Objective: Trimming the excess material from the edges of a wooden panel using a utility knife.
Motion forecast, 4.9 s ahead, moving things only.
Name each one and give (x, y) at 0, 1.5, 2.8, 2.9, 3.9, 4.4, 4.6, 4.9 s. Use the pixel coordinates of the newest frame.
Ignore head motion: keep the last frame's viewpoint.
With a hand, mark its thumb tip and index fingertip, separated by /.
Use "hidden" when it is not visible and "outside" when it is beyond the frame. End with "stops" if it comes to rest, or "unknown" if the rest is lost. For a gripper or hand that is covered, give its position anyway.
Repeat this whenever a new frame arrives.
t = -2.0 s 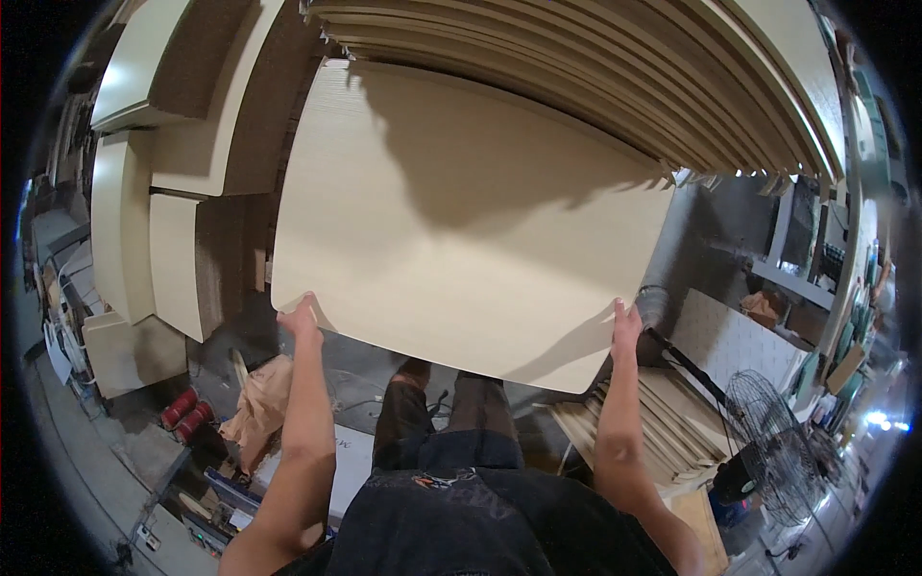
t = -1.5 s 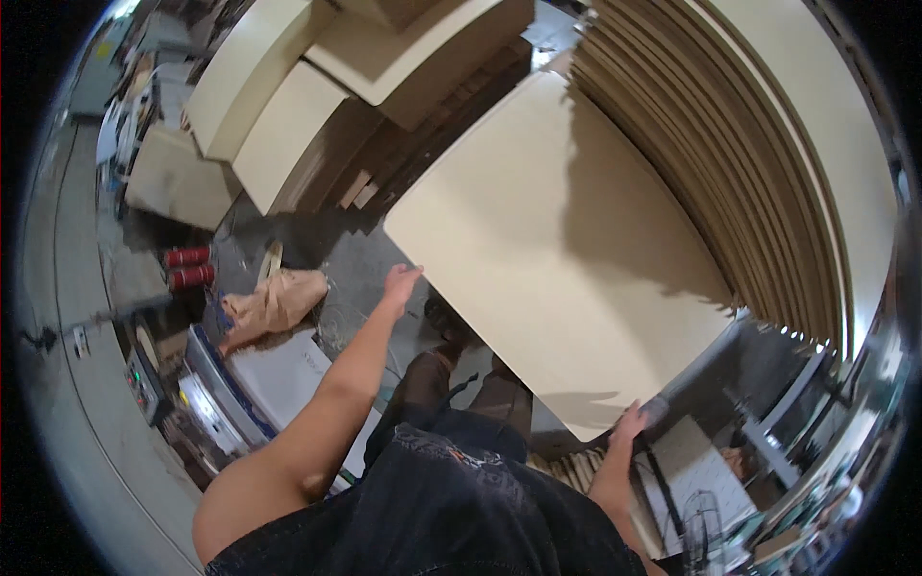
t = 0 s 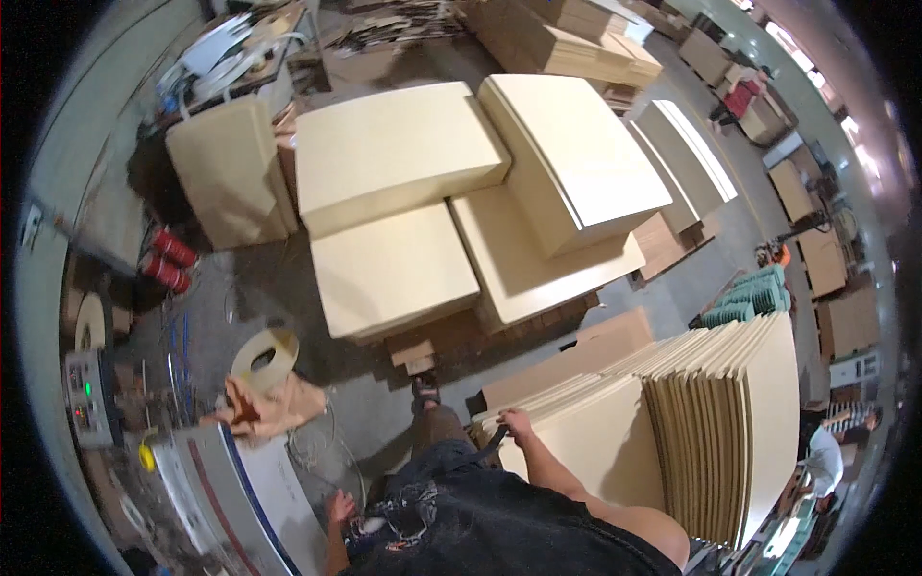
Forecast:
cream wooden panel with rounded corners: (573, 144) (576, 150) (578, 264) (583, 266) (489, 442) (474, 492) (490, 550) outside
left hand: (337, 484)/(344, 492) (365, 427)/(364, 432) (472, 191)/(467, 204) (472, 194)/(466, 206) (490, 274)/(504, 292) (542, 360)/(556, 381) (561, 442)/(564, 461) (555, 519)/(543, 533)
right hand: (501, 415)/(499, 415) (585, 220)/(592, 248) (598, 356)/(590, 370) (602, 359)/(594, 373) outside outside outside (208, 568)/outside

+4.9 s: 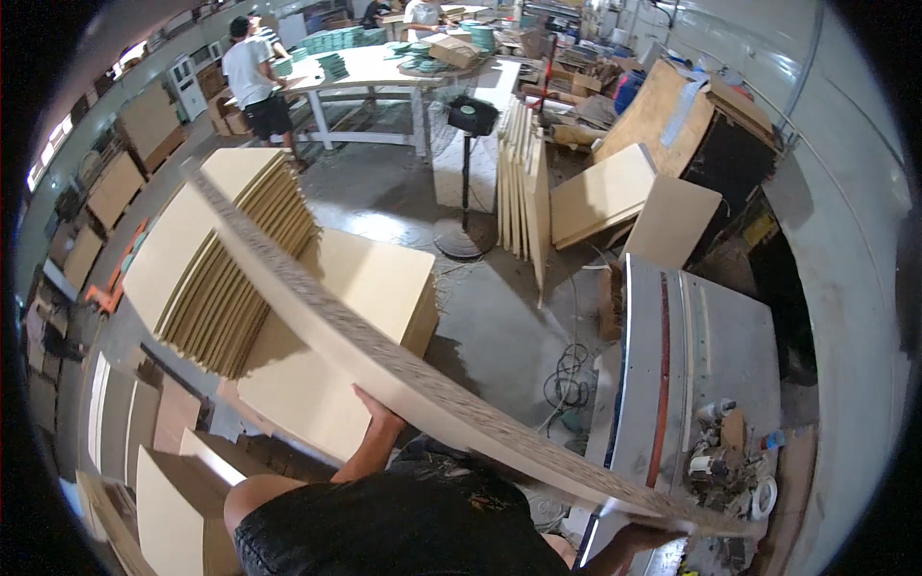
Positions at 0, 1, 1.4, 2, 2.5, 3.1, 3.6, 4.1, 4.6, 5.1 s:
cream wooden panel with rounded corners: (418, 392) (552, 450) (520, 472) (506, 540) (500, 538) (499, 514) (532, 493) (536, 488) (543, 491) (552, 492)
left hand: (354, 385)/(381, 368) (463, 369)/(488, 331) (480, 385)/(514, 360) (538, 450)/(520, 455) (538, 449)/(518, 453) (550, 425)/(538, 433) (581, 403)/(572, 410) (594, 408)/(583, 411) (594, 405)/(583, 412) (609, 414)/(592, 417)
right hand: (681, 536)/(680, 523) outside outside outside outside/(359, 574) (324, 552)/(333, 541) (333, 484)/(345, 471) (343, 455)/(340, 469) (348, 451)/(344, 451) (351, 452)/(346, 459)

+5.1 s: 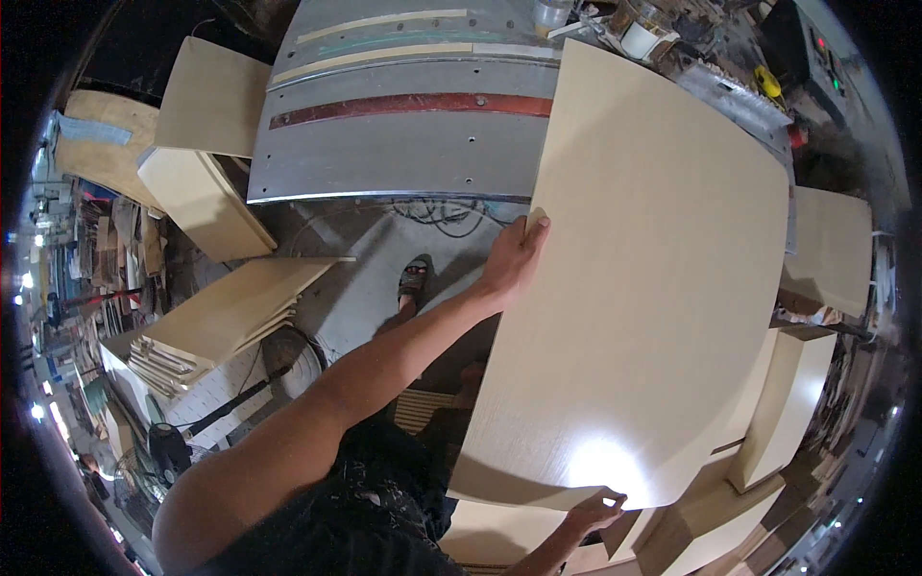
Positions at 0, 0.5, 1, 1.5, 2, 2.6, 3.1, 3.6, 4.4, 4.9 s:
cream wooden panel with rounded corners: (648, 281) (620, 264) (572, 257) (535, 266) (491, 258) (450, 264) (421, 261) (408, 255) (387, 263) (422, 258)
left hand: (541, 219)/(539, 238) (497, 210)/(485, 229) (503, 47)/(501, 27) (537, 58)/(533, 29) (498, 45)/(491, 14) (517, 42)/(508, 9) (458, 38)/(456, 8) (242, 283)/(248, 282) (259, 335)/(261, 326) (311, 351)/(314, 343)
right hand: (610, 493)/(618, 494) (598, 492)/(604, 496) (565, 501)/(577, 502) (536, 505)/(546, 503) (511, 503)/(526, 501) (476, 494)/(499, 498) (434, 491)/(469, 495) (399, 477)/(443, 498) (410, 477)/(456, 485) (470, 466)/(484, 455)

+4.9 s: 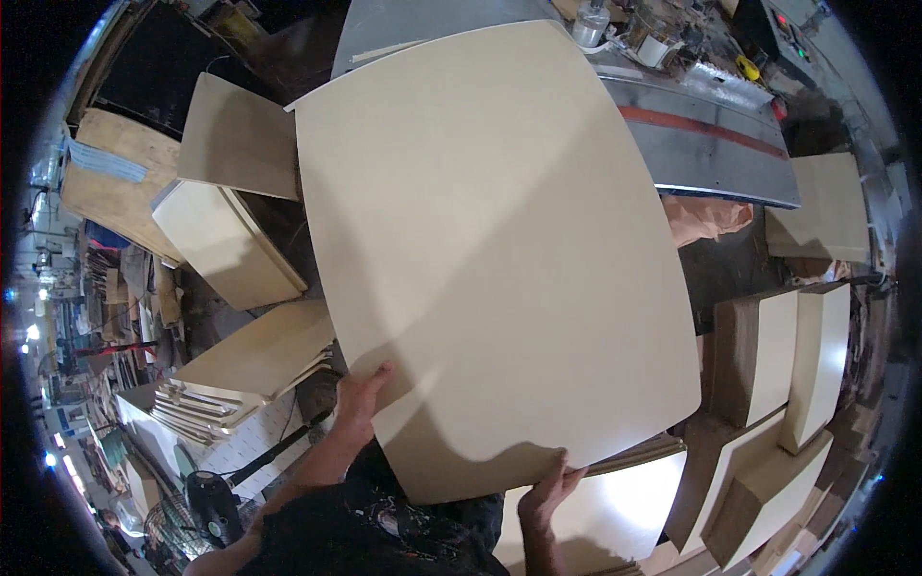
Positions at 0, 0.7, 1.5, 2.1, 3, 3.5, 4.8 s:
cream wooden panel with rounded corners: (497, 259) (510, 237) (480, 180) (464, 162) (451, 158) (441, 156) (405, 182)
left hand: (390, 367)/(388, 362) (400, 360)/(394, 368) (331, 79)/(327, 91) (309, 83)/(308, 93) (273, 99)/(270, 112) (247, 129)/(250, 141) (200, 222)/(207, 223)
right hand: (569, 457)/(576, 447) (536, 455)/(509, 470) (545, 433)/(532, 447) (557, 399)/(545, 416) (559, 363)/(562, 376) (576, 333)/(580, 341) (566, 305)/(577, 310)

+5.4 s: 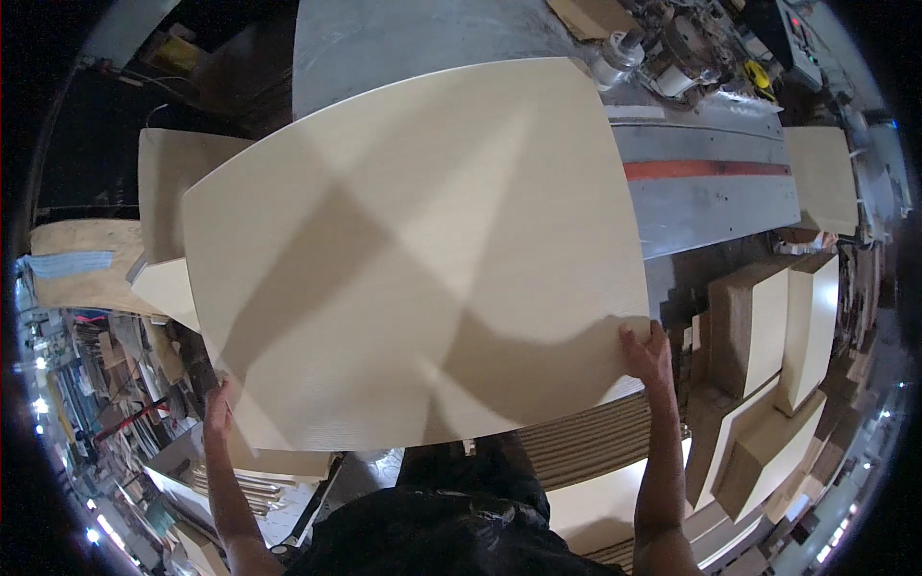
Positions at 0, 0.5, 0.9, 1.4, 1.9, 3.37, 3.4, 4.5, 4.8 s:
cream wooden panel with rounded corners: (421, 262) (440, 268) (436, 257) (437, 241) (436, 224) (379, 211) (381, 211) (339, 202) (359, 184)
left hand: (222, 381)/(224, 382) (270, 413)/(277, 414) (287, 419)/(298, 410) (289, 420)/(302, 411) (291, 415)/(308, 409) (314, 443)/(316, 426) (310, 440)/(320, 426) (344, 425)/(361, 449) (347, 428)/(364, 437)
right hand: (622, 329)/(634, 329) (628, 302)/(655, 278) (564, 312)/(601, 279) (557, 285)/(591, 254) (544, 242)/(573, 208) (476, 190)/(496, 148) (474, 189)/(495, 147) (460, 111)/(468, 77) (475, 40)/(516, 21)

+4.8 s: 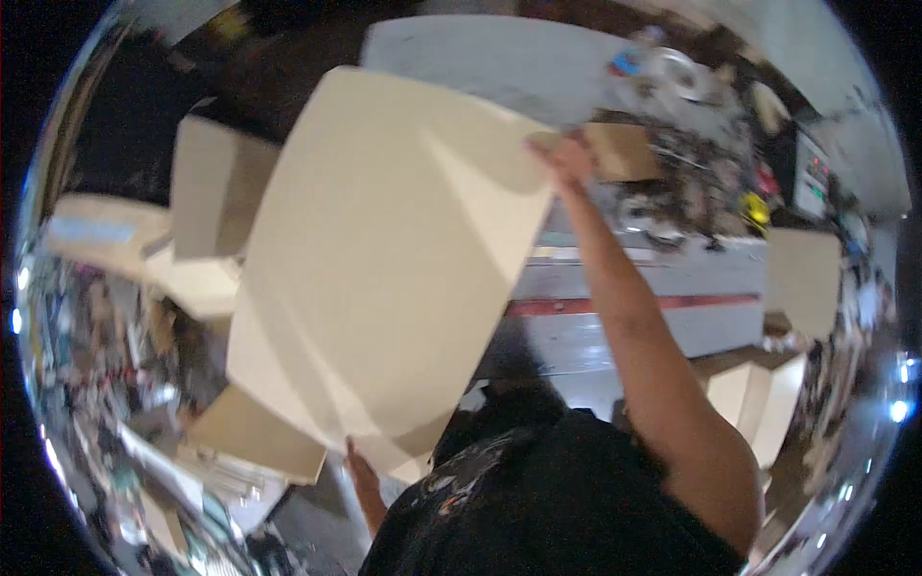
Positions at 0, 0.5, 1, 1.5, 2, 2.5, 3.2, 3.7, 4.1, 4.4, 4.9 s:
cream wooden panel with rounded corners: (386, 262) (369, 263) (373, 266) (375, 271) (344, 334) (412, 408) (434, 445) (408, 512) (358, 570) (460, 492) (482, 376)
left hand: (340, 450)/(353, 459) (332, 447)/(346, 441) (341, 443)/(349, 450) (294, 403)/(297, 398) (218, 380)/(226, 378) (242, 328)/(245, 319) (285, 384)/(284, 384) (235, 472)/(229, 438) (110, 457)/(157, 439) (97, 426)/(110, 374) unknown
right hand: (507, 148)/(546, 134) (508, 143)/(543, 141) (507, 142)/(534, 126) (481, 117)/(503, 111) (540, 260)/(571, 258) (596, 476)/(606, 478) (596, 511)/(593, 503) (615, 553)/(619, 537) outside/(677, 569) (764, 493)/(753, 493) (805, 460)/(807, 437)

